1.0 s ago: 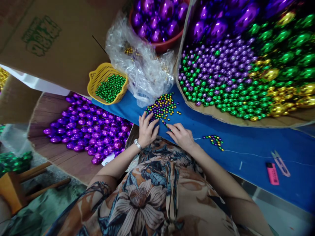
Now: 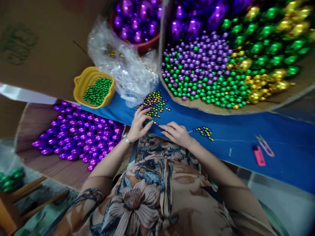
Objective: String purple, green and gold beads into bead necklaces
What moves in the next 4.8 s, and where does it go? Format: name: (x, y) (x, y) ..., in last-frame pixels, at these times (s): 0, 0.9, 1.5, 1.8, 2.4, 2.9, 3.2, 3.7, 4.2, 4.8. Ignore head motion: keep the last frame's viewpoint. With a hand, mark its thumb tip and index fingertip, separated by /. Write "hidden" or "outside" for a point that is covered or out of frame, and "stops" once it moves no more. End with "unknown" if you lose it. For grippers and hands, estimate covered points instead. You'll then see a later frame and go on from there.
long beading needle: (158, 125) (212, 123) (163, 124) (159, 123) (161, 124) (161, 125) (160, 125) (157, 122) stops
left hand: (152, 122)/(151, 120) (217, 168)/(220, 165) (154, 128)/(152, 127) (151, 128)/(152, 126) (153, 125)/(155, 119) (153, 125)/(155, 120) (153, 125)/(155, 120) (150, 123)/(150, 119) stops
right hand: (163, 133)/(160, 127) (216, 135)/(212, 125) (169, 134)/(166, 127) (165, 131)/(163, 126) (167, 133)/(165, 127) (166, 132)/(164, 127) (166, 132)/(164, 127) (163, 130)/(160, 124) stops

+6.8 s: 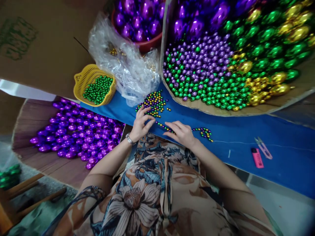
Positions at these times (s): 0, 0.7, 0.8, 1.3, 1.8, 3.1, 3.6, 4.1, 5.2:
long beading needle: (161, 125) (162, 124) (162, 124) (166, 125) (168, 122) (208, 111) hidden hidden (236, 111)
string of small multicolored beads: (204, 132) (204, 132) (204, 132) (204, 132) (204, 132) (207, 133) (239, 129) (285, 124) (269, 123)
left hand: (154, 121)/(154, 120) (158, 120)/(156, 122) (157, 121)/(156, 122) (159, 120)/(158, 122) (164, 119)/(163, 118) (197, 92)/(195, 88) (195, 89)/(193, 87) (201, 76)/(203, 76) (219, 73)/(219, 71)
right hand: (165, 134)/(165, 124) (166, 133)/(164, 122) (163, 133)/(160, 124) (170, 131)/(169, 120) (172, 127)/(171, 123) (223, 122)/(211, 119) unknown

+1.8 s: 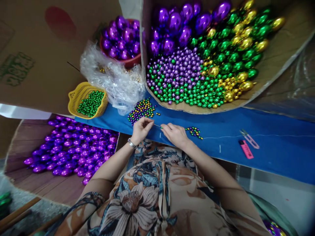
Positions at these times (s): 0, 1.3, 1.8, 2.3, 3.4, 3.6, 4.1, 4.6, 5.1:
long beading needle: (158, 126) (186, 111) hidden hidden (211, 108) (210, 109) (204, 101) (230, 98) (228, 103)
string of small multicolored beads: (194, 131) (194, 131) (220, 124) (255, 114) (248, 115) stops
light purple bead: hidden hidden hidden hidden (186, 81) (186, 82) (202, 79) (232, 105) (231, 109)
left hand: (154, 123)/(153, 122) (169, 96)/(169, 93) (173, 94)/(172, 92) (179, 82)/(181, 82) (187, 79)/(188, 77) (187, 78)/(188, 79) (203, 80)/(200, 84) (230, 71)/(235, 64) (231, 62)/(234, 59)
right hand: (162, 129)/(162, 127) (199, 118)/(190, 117) unknown

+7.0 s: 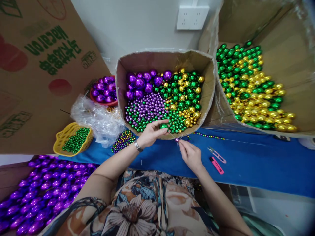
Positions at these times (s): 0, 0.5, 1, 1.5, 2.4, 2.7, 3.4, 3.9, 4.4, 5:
long beading needle: (172, 135) (172, 136) (172, 134) (180, 133) (175, 128) (173, 130) (174, 150) (173, 140) stops
light purple bead: (177, 140) (176, 140) (177, 139) (183, 138) (182, 138) (180, 139) (177, 154) hidden hidden (177, 158)
large green bead: (164, 127) (163, 128) (172, 134) (179, 133) (177, 131) (175, 133) (174, 150) (176, 152) stops
medium gold bead: hidden hidden hidden hidden (167, 116) (166, 117) (172, 146) hidden hidden (175, 148)
jumbo purple bead: hidden hidden hidden hidden hidden hidden hidden hidden (142, 83) (150, 121)
left hand: (168, 130)/(169, 121) (168, 132)/(169, 123) (163, 123)/(166, 122) (183, 115)/(185, 117) (167, 114)/(170, 115) (165, 115)/(168, 117) (172, 143)/(172, 142) (171, 128)/(172, 128) (148, 88)/(143, 77) (145, 114)/(155, 116)
right hand: (180, 144)/(177, 142) (180, 145)/(176, 142) (181, 145)/(178, 143) (187, 144)/(183, 141) (185, 143)/(182, 140) (183, 144)/(180, 141) (180, 155)/(177, 153) (176, 147)/(171, 143) (177, 144)/(172, 141) (178, 147)/(174, 143)

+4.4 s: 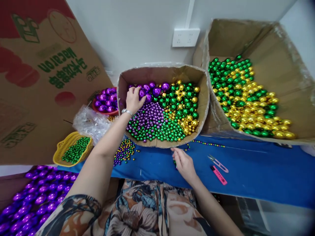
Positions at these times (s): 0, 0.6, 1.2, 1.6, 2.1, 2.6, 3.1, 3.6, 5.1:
jumbo purple bead: (141, 94) (149, 130) (157, 139) (161, 144) (169, 149) (173, 148) (173, 148) (171, 149) (165, 158)
left hand: (147, 99)/(142, 89) (144, 123)/(154, 125) (156, 137)/(161, 131) (163, 147)/(166, 135) (158, 139)/(164, 131) (164, 131)/(164, 132) (160, 131)/(162, 128) (157, 135)/(159, 132) (163, 154)/(164, 153)
right hand: (176, 153)/(171, 149) (177, 155)/(173, 152) (175, 156)/(171, 153) (176, 157)/(171, 155) (176, 157)/(173, 156) (179, 158)/(176, 157) (180, 158)/(177, 156) (179, 159)/(175, 157) (169, 161)/(165, 155)

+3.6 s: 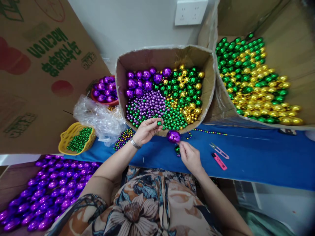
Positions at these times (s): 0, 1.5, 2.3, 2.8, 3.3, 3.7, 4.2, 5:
long beading needle: (169, 132) hidden hidden (236, 135) (200, 133) (196, 135) (176, 138) (171, 140)
string of small multicolored beads: (205, 132) (205, 132) (198, 130) (195, 130) (198, 129) stops
large green bead: (177, 149) hidden (176, 140) (176, 138) (176, 138) (176, 138) hidden hidden
jumbo purple bead: (173, 137) (168, 146) (170, 146) (165, 144) stops
large gold bead: hidden hidden hidden hidden hidden (181, 114) (162, 126) (159, 124)
left hand: (159, 123)/(161, 120) (165, 141)/(167, 140) (174, 153)/(176, 141) (156, 149)/(167, 142) (185, 116)/(187, 109) (183, 116)/(184, 111) (162, 124)/(164, 120) (158, 121)/(158, 121)
right hand: (181, 146)/(177, 144) (171, 148)/(167, 143) outside (229, 141)/(220, 137) (202, 142)/(197, 138) (199, 145)/(194, 142) (185, 150)/(182, 148) (182, 152)/(178, 150)

